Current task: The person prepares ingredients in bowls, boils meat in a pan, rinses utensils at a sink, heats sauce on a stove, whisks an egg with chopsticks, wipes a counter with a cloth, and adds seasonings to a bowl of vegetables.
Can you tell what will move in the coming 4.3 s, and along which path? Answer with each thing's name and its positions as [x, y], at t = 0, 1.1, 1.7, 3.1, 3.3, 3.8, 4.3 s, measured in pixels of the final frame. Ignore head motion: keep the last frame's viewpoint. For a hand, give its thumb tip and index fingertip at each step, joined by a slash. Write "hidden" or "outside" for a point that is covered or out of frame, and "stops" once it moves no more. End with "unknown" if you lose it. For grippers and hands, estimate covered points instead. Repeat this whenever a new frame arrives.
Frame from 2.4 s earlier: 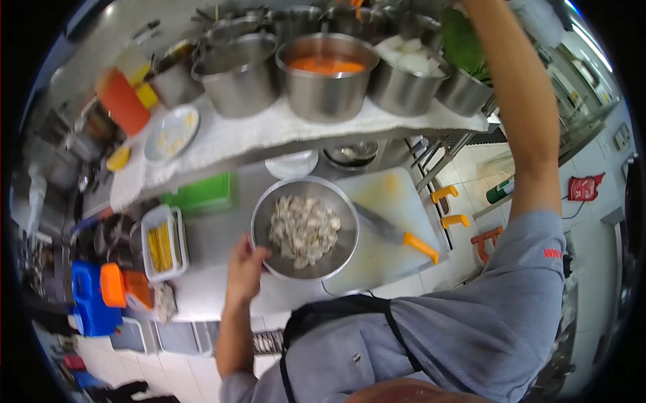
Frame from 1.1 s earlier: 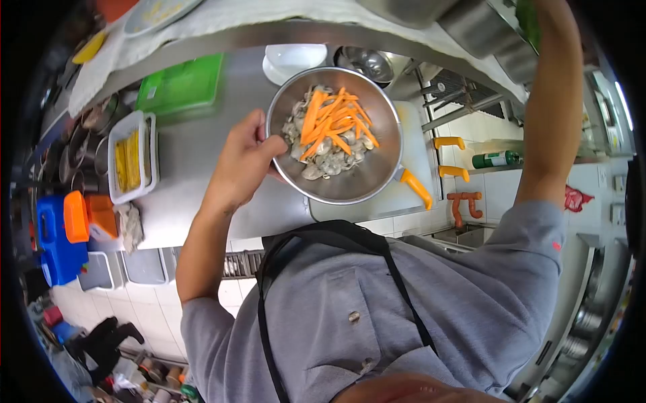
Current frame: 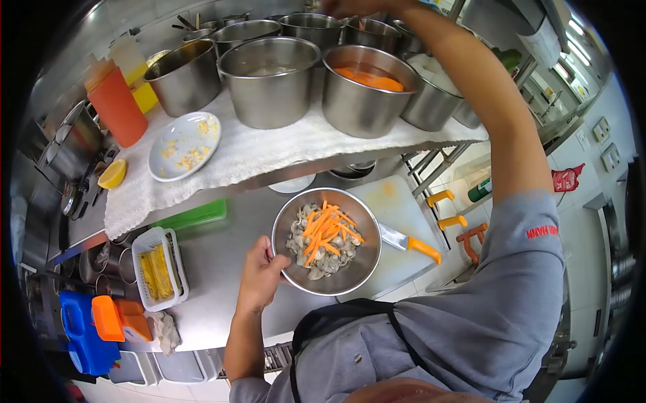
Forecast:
steel mixing bowl with seafood: [326, 242] [306, 249] [293, 340] hidden hidden [45, 297] [39, 228]
handful of carrot sticks: [326, 231] [305, 237] [281, 341] hidden hidden [44, 292] [39, 224]
pinch of chopped green herbs: hidden hidden [291, 332] hidden hidden [46, 297] [39, 228]
left hand: [288, 258]/[278, 255] [272, 273]/[268, 263] [284, 368]/[276, 360] unknown
right hand: [338, 21]/[330, 17] outside [298, 338]/[290, 342] unknown

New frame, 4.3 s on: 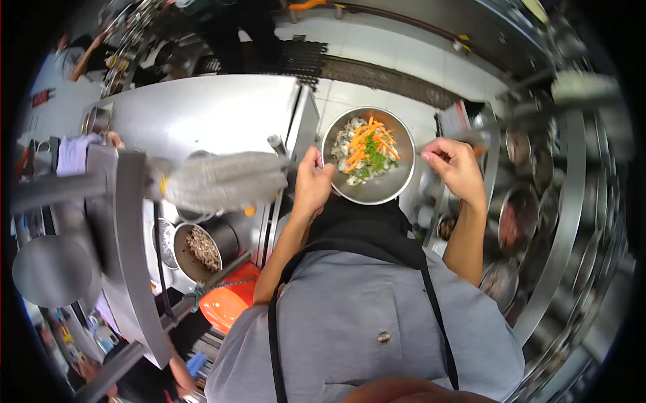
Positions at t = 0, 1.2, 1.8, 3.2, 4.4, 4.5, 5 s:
steel mixing bowl with seafood: [367, 156] [364, 57] [216, 61] [114, 61] [90, 101] [90, 102] [87, 91]
handful of carrot sticks: [365, 142] [354, 59] [202, 69] [111, 63] [88, 106] [88, 107] [85, 97]
pinch of chopped green herbs: [374, 157] [359, 71] [232, 69] [123, 61] hidden hidden hidden
bunch of green onion stalks: hidden hidden hidden [116, 44] [90, 99] [90, 100] [87, 90]
handful of sliced red onion: hidden hidden hidden hidden [86, 124] [84, 120] [89, 90]
left hand: [333, 165]/[326, 165] [380, 105]/[388, 106] [247, 86]/[250, 86] [119, 73]/[116, 74] [109, 107]/[107, 109] [110, 110]/[109, 111] [110, 101]/[110, 101]
right hand: [425, 156]/[426, 154] [359, 22]/[357, 26] [180, 52]/[175, 58] [124, 40]/[126, 39] [93, 131]/[90, 134] [90, 128]/[90, 130] [89, 98]/[87, 106]

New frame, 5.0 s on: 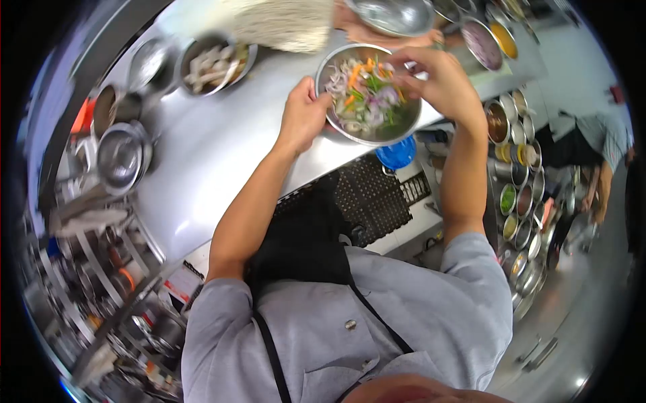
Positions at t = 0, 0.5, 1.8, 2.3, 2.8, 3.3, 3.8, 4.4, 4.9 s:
steel mixing bowl with seafood: [367, 95] [178, 230] [89, 120] [69, 134] [64, 247] [63, 278] stops
handful of carrot sticks: [358, 79] [161, 222] [86, 128] [66, 140] [64, 249] [63, 277] stops
bunch of green onion stalks: [371, 96] [188, 229] [90, 116] [69, 131] [66, 247] [65, 280] stops
handful of sliced red onion: [384, 99] [205, 235] [100, 112] [77, 126] [68, 243] [66, 276] stops
left hand: [329, 97]/[319, 100] [124, 275]/[120, 276] [77, 134]/[79, 137] [59, 139]/[59, 143] [43, 227]/[45, 232] [47, 241]/[47, 240] [45, 234]/[46, 233] [39, 258]/[40, 258] [38, 271]/[39, 272]
right hand: [397, 78]/[390, 59] [122, 286]/[117, 290] [54, 146]/[57, 143] [80, 88]/[82, 86] [57, 110]/[58, 111] [33, 215]/[33, 218] unknown

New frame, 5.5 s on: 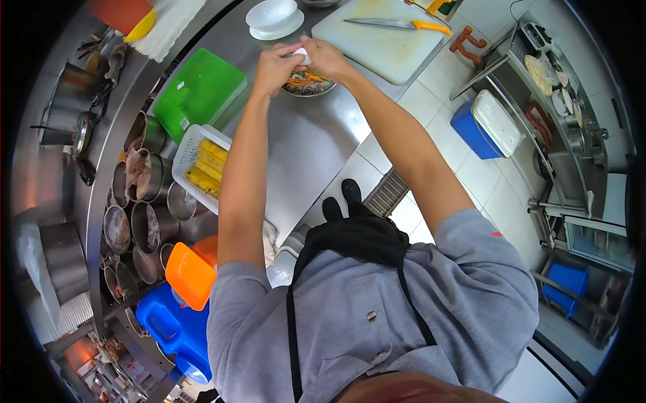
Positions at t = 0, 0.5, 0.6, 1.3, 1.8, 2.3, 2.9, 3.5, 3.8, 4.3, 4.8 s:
white egg: [301, 56] [297, 44] [296, 44] [297, 281] hidden hidden hidden hidden hidden hidden hidden
left hand: [304, 56]/[304, 45] [301, 52]/[298, 37] [302, 54]/[296, 37] [300, 273]/[293, 279] [291, 242]/[289, 258] [357, 31]/[347, 31] outside outside outside outside outside
right hand: [304, 38]/[296, 52] [293, 33]/[298, 35] [300, 22]/[296, 22] [448, 88]/[439, 96] [467, 48]/[462, 47] [491, 23]/[488, 23] outside outside outside outside outside

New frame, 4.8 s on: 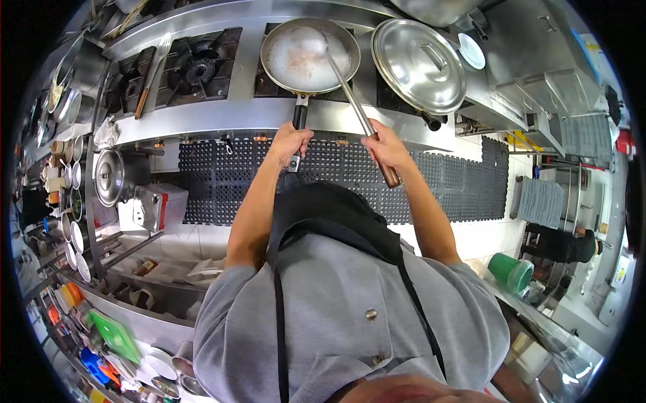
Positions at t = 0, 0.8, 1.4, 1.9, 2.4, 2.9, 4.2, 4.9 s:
frying pan with black handle: [310, 56] [231, 124] [162, 236] [152, 266] [149, 268] [153, 268] [164, 291] [150, 287]
long steel ladle with wooden handle: [354, 103] [330, 168] [222, 273] [193, 301] [185, 298] [168, 290] [155, 370] [161, 280]
boiled meat pieces: [303, 60] [246, 166] [175, 291] [164, 315] [161, 310] [157, 306] [164, 369] [164, 369]
left hand: [313, 134]/[307, 133] [300, 204]/[294, 208] [223, 273]/[223, 278] [200, 294]/[202, 300] [195, 291]/[196, 296] [201, 288]/[201, 293] [215, 309]/[217, 313] [199, 305]/[201, 309]
right hand: [364, 141]/[362, 124] [381, 208]/[363, 186] [280, 282]/[257, 265] [237, 308]/[216, 293] [224, 302]/[204, 289] [185, 279]/[185, 280] [164, 360]/[157, 357] [182, 279]/[177, 276]

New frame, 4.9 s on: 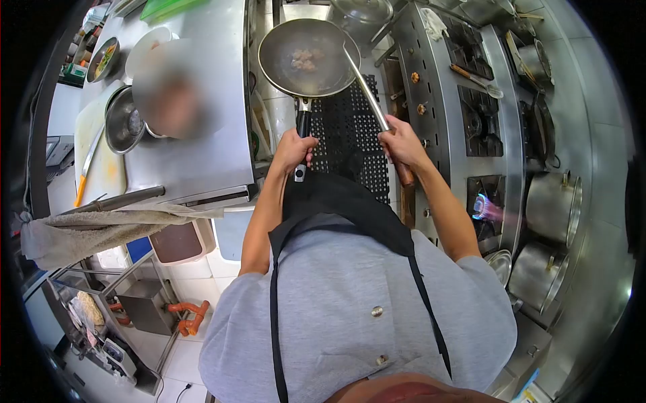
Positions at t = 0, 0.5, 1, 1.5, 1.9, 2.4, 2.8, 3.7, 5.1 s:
frying pan with black handle: [309, 57] [311, 68] [310, 66] [305, 76] [303, 77] [302, 76] [301, 78] [292, 79] [481, 360]
long steel ladle with wooden handle: [369, 99] [351, 118] [376, 101] [355, 131] [351, 140] [347, 141] [346, 142] [255, 45] [429, 387]
boiled meat pieces: [304, 59] [292, 86] [327, 63] [294, 96] [294, 99] [294, 98] [292, 100] [184, 25] hidden
left hand: [318, 141]/[311, 142] [318, 142]/[312, 141] [314, 145]/[307, 145] [312, 148]/[306, 149] [313, 148]/[307, 149] [313, 147]/[306, 148] [313, 148]/[304, 147] [309, 157]/[302, 157] [443, 362]/[444, 357]
right hand: [382, 135]/[376, 124] [384, 150]/[368, 143] [392, 140]/[384, 127] [388, 167]/[372, 155] [387, 193]/[377, 167] [390, 201]/[384, 173] [388, 202]/[382, 173] [296, 77]/[279, 70] [396, 389]/[400, 387]

